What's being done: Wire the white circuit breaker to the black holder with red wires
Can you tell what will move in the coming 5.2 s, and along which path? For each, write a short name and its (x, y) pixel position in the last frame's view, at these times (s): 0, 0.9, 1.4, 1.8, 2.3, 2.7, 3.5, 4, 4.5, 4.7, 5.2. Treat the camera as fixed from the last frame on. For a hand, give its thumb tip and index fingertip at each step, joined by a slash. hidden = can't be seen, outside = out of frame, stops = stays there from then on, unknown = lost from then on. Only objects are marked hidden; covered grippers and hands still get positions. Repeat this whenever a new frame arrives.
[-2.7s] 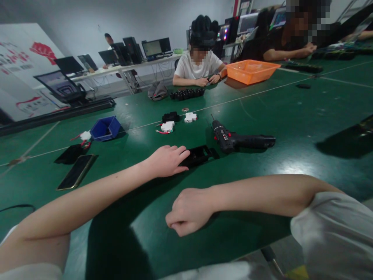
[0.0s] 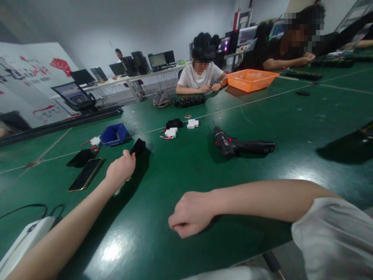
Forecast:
black plastic holder: (138, 149) (128, 152) (128, 151) (129, 149) (128, 149) (128, 149) (129, 148) stops
red wire with metal lug: (166, 138) (166, 138) (166, 138) (166, 138) (161, 138) (165, 146) (168, 200) stops
white circuit breaker: (171, 133) (171, 133) (171, 133) (171, 133) (171, 133) (171, 133) (168, 135) (173, 140) (183, 161) stops
left hand: (136, 156)/(128, 157) (126, 157)/(122, 160) (126, 157)/(122, 158) (131, 155)/(126, 144) (130, 160)/(127, 146) (129, 160)/(128, 147) (129, 159)/(128, 145) stops
right hand: (177, 230)/(178, 231) (178, 230)/(180, 231) (178, 229)/(180, 231) (178, 223)/(179, 226) (163, 141)/(163, 139) (167, 148)/(170, 148) (163, 141)/(164, 134) (170, 148)/(169, 138) (181, 169)/(175, 160) (180, 170)/(175, 160) (180, 175)/(175, 163)

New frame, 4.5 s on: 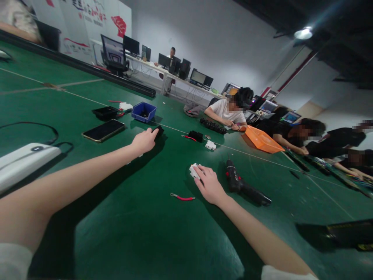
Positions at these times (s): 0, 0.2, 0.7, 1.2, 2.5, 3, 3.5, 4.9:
white circuit breaker: (195, 171) (195, 172) (195, 173) (196, 182) stops
red wire with metal lug: (189, 138) (189, 138) (189, 138) (186, 136) (180, 196) (190, 198) stops
black plastic holder: (196, 135) (196, 135) (196, 135) (196, 135) (196, 135) (193, 135) (193, 139) (203, 187)
left hand: (154, 140)/(158, 129) (153, 140)/(158, 129) (153, 139)/(158, 129) (153, 139)/(159, 129) (152, 137)/(155, 125) (151, 136)/(153, 125) (149, 136)/(149, 125) (149, 140)/(155, 128)
right hand: (196, 178)/(193, 167) (195, 178)/(193, 167) (193, 182)/(192, 169) (189, 142)/(190, 140) (187, 198)/(182, 193) (195, 139)/(196, 133) (194, 141)/(197, 136) (210, 196)/(209, 182)

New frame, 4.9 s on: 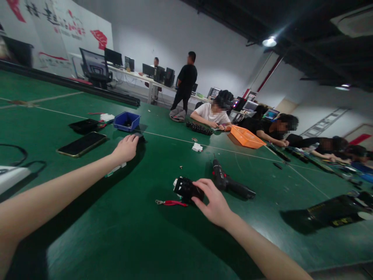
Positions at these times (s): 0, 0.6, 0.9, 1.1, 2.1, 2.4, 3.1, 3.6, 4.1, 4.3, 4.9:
black plastic holder: (140, 139) (139, 140) (141, 142) (141, 142) (139, 145) (140, 147) (138, 148) (140, 152) (142, 153) (141, 152) (139, 153)
white circuit breaker: (176, 184) (176, 184) (176, 184) (176, 184) (181, 188) stops
black plastic holder: (189, 189) (173, 211) (169, 212) stops
left hand: (133, 149)/(138, 137) (134, 147)/(139, 136) (137, 149)/(139, 138) (136, 147)/(139, 138) (142, 148)/(140, 139) (144, 149)/(141, 140) (140, 148)/(141, 142) (143, 148)/(137, 151) (145, 150)/(138, 151) (145, 150)/(138, 151) (144, 153)/(138, 151)
right hand: (194, 197)/(192, 184) (179, 221)/(173, 204) (173, 225)/(167, 203) (178, 172)/(174, 166) (188, 187)/(183, 179) (188, 187)/(183, 179) (188, 187)/(182, 179) (187, 189)/(182, 180) stops

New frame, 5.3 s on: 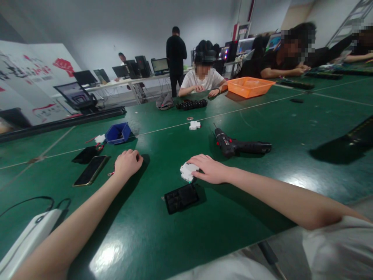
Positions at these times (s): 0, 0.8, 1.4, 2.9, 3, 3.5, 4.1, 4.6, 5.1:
black plastic holder: (139, 159) (129, 162) (129, 162) (129, 162) (132, 162) (154, 145) (181, 125) stops
white circuit breaker: (115, 179) (125, 178) (124, 180) (123, 176) (123, 175) (148, 153) (176, 131) stops
left hand: (141, 156)/(138, 158) (129, 178)/(130, 172) (126, 187)/(130, 172) (126, 174)/(125, 160) (128, 173)/(127, 159) (151, 152)/(150, 142) (180, 129)/(180, 122) (177, 128)/(176, 121) (161, 197)/(168, 180)

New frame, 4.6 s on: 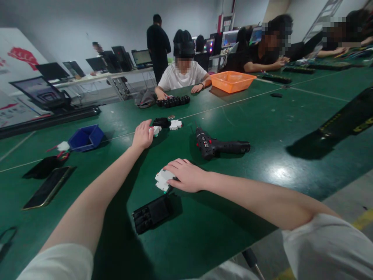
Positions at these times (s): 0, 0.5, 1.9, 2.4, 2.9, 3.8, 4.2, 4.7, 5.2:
white circuit breaker: (164, 179) (163, 181) (167, 162) (165, 170) (164, 176) (166, 179) (165, 186) (164, 193) (164, 181)
black plastic holder: (152, 214) (152, 214) (139, 200) (136, 191) (136, 191) (136, 191) (134, 189) (133, 191) (137, 190)
left hand: (154, 130)/(153, 121) (128, 215)/(138, 193) (136, 216)/(138, 197) (132, 202)/(133, 187) (130, 199)/(131, 185) (134, 200)/(132, 185) (133, 199)/(130, 185) (128, 202)/(128, 186) (121, 202)/(128, 189)
right hand: (168, 183)/(163, 171) (167, 183)/(162, 173) (170, 167)/(174, 159) (167, 173)/(170, 165) (168, 180)/(167, 170) (170, 184)/(171, 174) (172, 192)/(170, 181) (171, 198)/(166, 186) (169, 187)/(167, 177)

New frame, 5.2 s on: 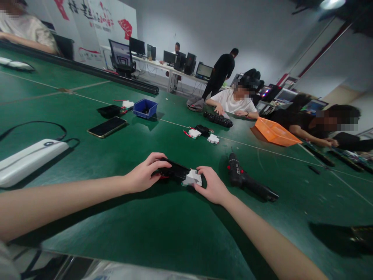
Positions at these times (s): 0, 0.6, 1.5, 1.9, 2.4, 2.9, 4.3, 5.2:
white circuit breaker: (193, 178) (198, 169) stops
black plastic holder: (174, 171) (174, 175) (175, 197) (177, 195) (178, 190) (181, 188) stops
left hand: (157, 172)/(169, 166) (164, 178)/(173, 165) (162, 191)/(170, 201) (162, 201)/(171, 207) (162, 200)/(171, 204) (163, 196)/(172, 200) (159, 199)/(167, 199) (159, 195)/(166, 197)
right hand: (194, 185)/(197, 177) (200, 175)/(202, 168) (196, 183)/(194, 168) (195, 187)/(193, 170) (196, 183)/(194, 169) (196, 183)/(193, 172) stops

